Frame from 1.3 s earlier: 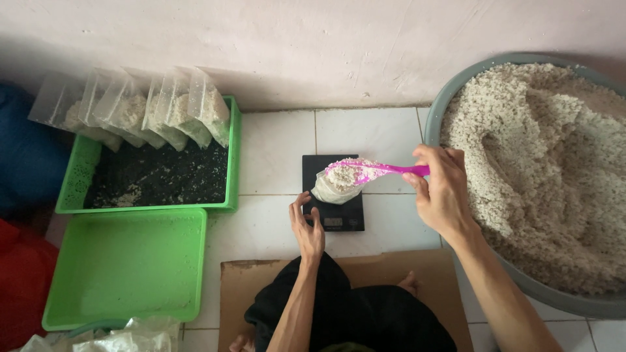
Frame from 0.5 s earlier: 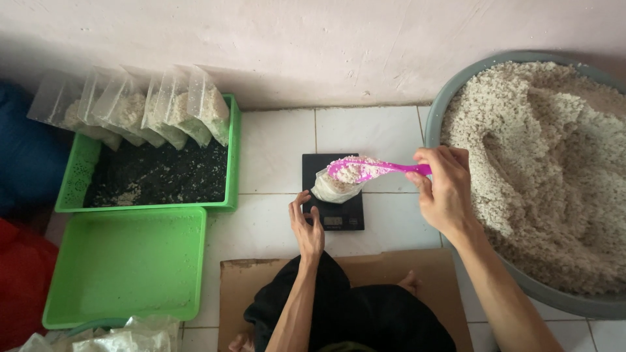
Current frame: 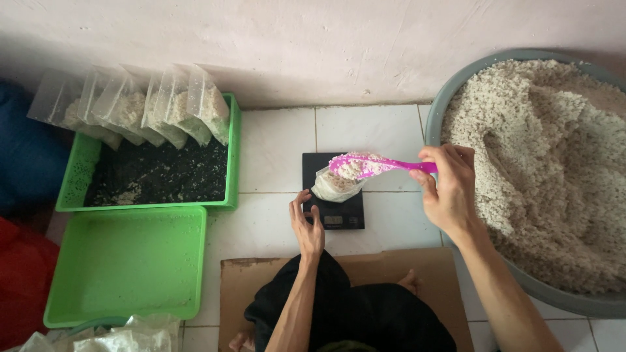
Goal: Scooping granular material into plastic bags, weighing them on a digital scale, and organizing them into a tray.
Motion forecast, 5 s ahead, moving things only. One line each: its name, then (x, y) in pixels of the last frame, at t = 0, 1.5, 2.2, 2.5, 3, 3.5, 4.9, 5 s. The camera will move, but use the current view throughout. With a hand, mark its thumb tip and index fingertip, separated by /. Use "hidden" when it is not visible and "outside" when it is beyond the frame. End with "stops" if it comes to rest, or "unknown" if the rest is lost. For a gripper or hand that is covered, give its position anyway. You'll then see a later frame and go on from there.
pink plastic scoop: (382, 163) (377, 170) (375, 172) (378, 173) (376, 173) (379, 174) (570, 221) (556, 221)
clear plastic zip bag: (335, 186) (336, 185) (337, 184) (337, 185) (336, 184) (337, 184) (354, 181) (354, 181)
right hand: (405, 168)/(416, 159) (404, 175)/(414, 175) (406, 178)/(414, 176) (405, 180)/(420, 167) (404, 179)/(413, 174) (406, 179)/(419, 170) outside (606, 228)/outside

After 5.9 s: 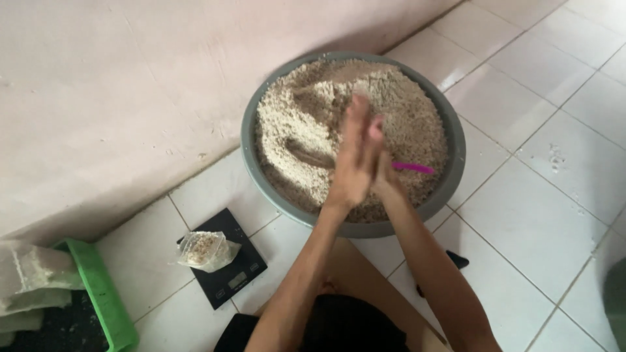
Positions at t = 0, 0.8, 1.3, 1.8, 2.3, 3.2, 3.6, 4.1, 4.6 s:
clear plastic zip bag: (207, 251) (207, 251) (194, 260) (188, 264) (184, 267) (189, 263) (185, 263) (180, 266) (180, 265)
left hand: (378, 125)/(354, 89) (320, 191)/(311, 170) (205, 279)/(154, 285) (214, 274)/(158, 275) (219, 263)/(155, 267) (223, 260)/(161, 266) (218, 263)/(158, 262) stops
right hand: (378, 123)/(351, 93) (369, 136)/(317, 117) (208, 282)/(219, 236) (204, 283)/(203, 244) (201, 293)/(202, 242) (195, 280)/(180, 248) (179, 251)/(163, 247) (170, 277)/(157, 264) (163, 269)/(189, 262)

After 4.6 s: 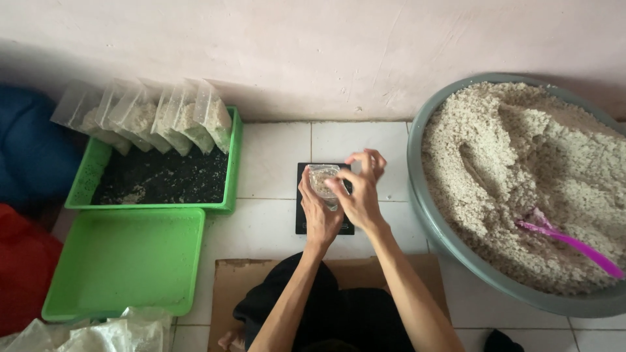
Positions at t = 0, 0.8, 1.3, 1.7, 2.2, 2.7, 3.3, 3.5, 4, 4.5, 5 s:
clear plastic zip bag: (324, 183) (323, 184) (326, 185) (326, 185) (327, 186) (327, 185) (330, 194) stops
left hand: (344, 199)/(307, 168) (347, 199)/(306, 167) (353, 197)/(306, 165) (346, 200)/(308, 165) (325, 212)/(314, 190) (315, 191)/(307, 165) (317, 189)/(315, 187) (316, 188)/(314, 188) (310, 190)/(315, 188) (320, 190)/(319, 187) (318, 187)/(322, 183)
right hand: (323, 178)/(337, 186) (335, 177)/(320, 170) (355, 175)/(351, 167) (336, 193)/(346, 177) (331, 201)/(345, 188) (332, 195)/(343, 190) (348, 187)/(349, 191) (353, 185)/(351, 192) (345, 187)/(347, 188) (341, 189)/(344, 194) (342, 189)/(345, 195)

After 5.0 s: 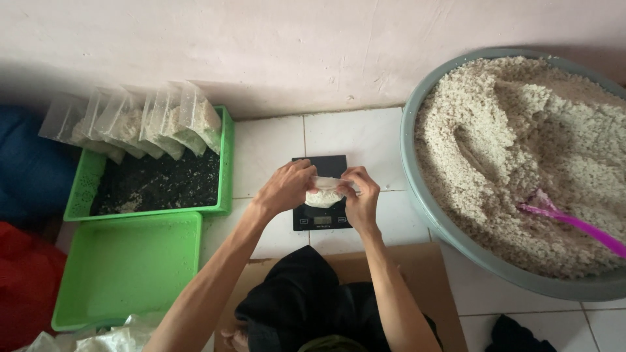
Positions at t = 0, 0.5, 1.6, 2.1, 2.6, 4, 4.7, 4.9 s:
clear plastic zip bag: (325, 192) (325, 193) (326, 192) (330, 192) (333, 190) (324, 193) (307, 181) (242, 169)
left hand: (310, 181)/(314, 177) (312, 186)/(316, 178) (320, 188)/(317, 181) (325, 185)/(323, 181) (328, 183)/(328, 177) (317, 223)/(309, 177) (313, 199)/(301, 182) (264, 178)/(248, 164)
right hand: (333, 183)/(337, 188) (329, 182)/(335, 187) (330, 179)/(335, 190) (339, 179)/(341, 187) (341, 182)/(342, 181) (369, 182)/(362, 184) (359, 184)/(359, 184) (346, 188)/(347, 188)

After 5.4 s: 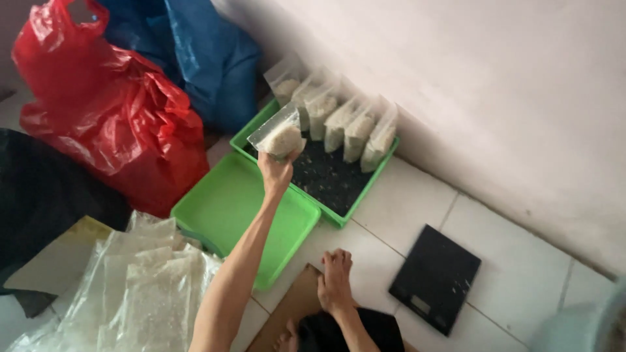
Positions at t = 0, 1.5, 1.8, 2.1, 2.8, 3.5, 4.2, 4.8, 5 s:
clear plastic zip bag: (279, 135) (276, 113) stops
clear plastic zip bag: hidden hidden hidden (172, 308) (178, 303) (402, 265) (470, 299) (498, 309) (531, 315)
left hand: (295, 151)/(278, 137) (285, 152)/(275, 153) (288, 216)/(275, 210) (229, 292)/(197, 273) (202, 343)/(131, 306) (368, 313)/(385, 257) (425, 323)/(470, 282) (500, 349)/(565, 315) outside
right hand: (323, 278)/(321, 263) (338, 274)/(337, 259) (348, 283)/(345, 269) (352, 289)/(352, 279) (356, 295)/(354, 285) (448, 287)/(449, 276) (497, 311)/(495, 316) (508, 315)/(511, 322) (527, 326)/(530, 330)

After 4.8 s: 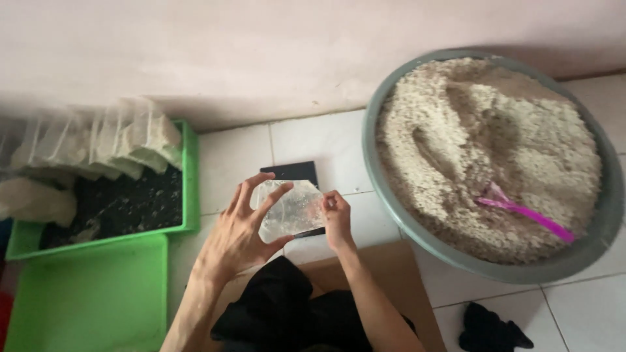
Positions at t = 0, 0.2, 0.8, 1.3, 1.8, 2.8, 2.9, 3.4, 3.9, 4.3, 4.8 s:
pink plastic scoop: (522, 211) (522, 211) (522, 211) (521, 208) (509, 200) (567, 131) (558, 128) (598, 111) outside (555, 178) (578, 146)
clear plastic zip bag: (291, 208) (302, 195) (341, 158) (448, 129) (469, 130) (479, 137) (480, 137) (478, 138) (484, 130) (482, 131) (478, 132)
left hand: (288, 240)/(290, 185) (313, 226)/(304, 166) (365, 182)/(331, 127) (475, 162)/(446, 91) (481, 164)/(462, 100) (477, 172)/(468, 111) (475, 173)/(468, 111) (480, 174)/(469, 110) (489, 162)/(466, 105) (484, 165)/(467, 108) (483, 163)/(465, 105)
right hand: (321, 199)/(323, 203) (331, 197)/(331, 199) (347, 206)/(355, 198) (531, 211)/(547, 198) (520, 196)/(527, 216) (595, 123)/(601, 148) (583, 120)/(588, 130) (606, 96)/outside (613, 167)/outside (572, 174)/(583, 199) (604, 140)/(608, 161)

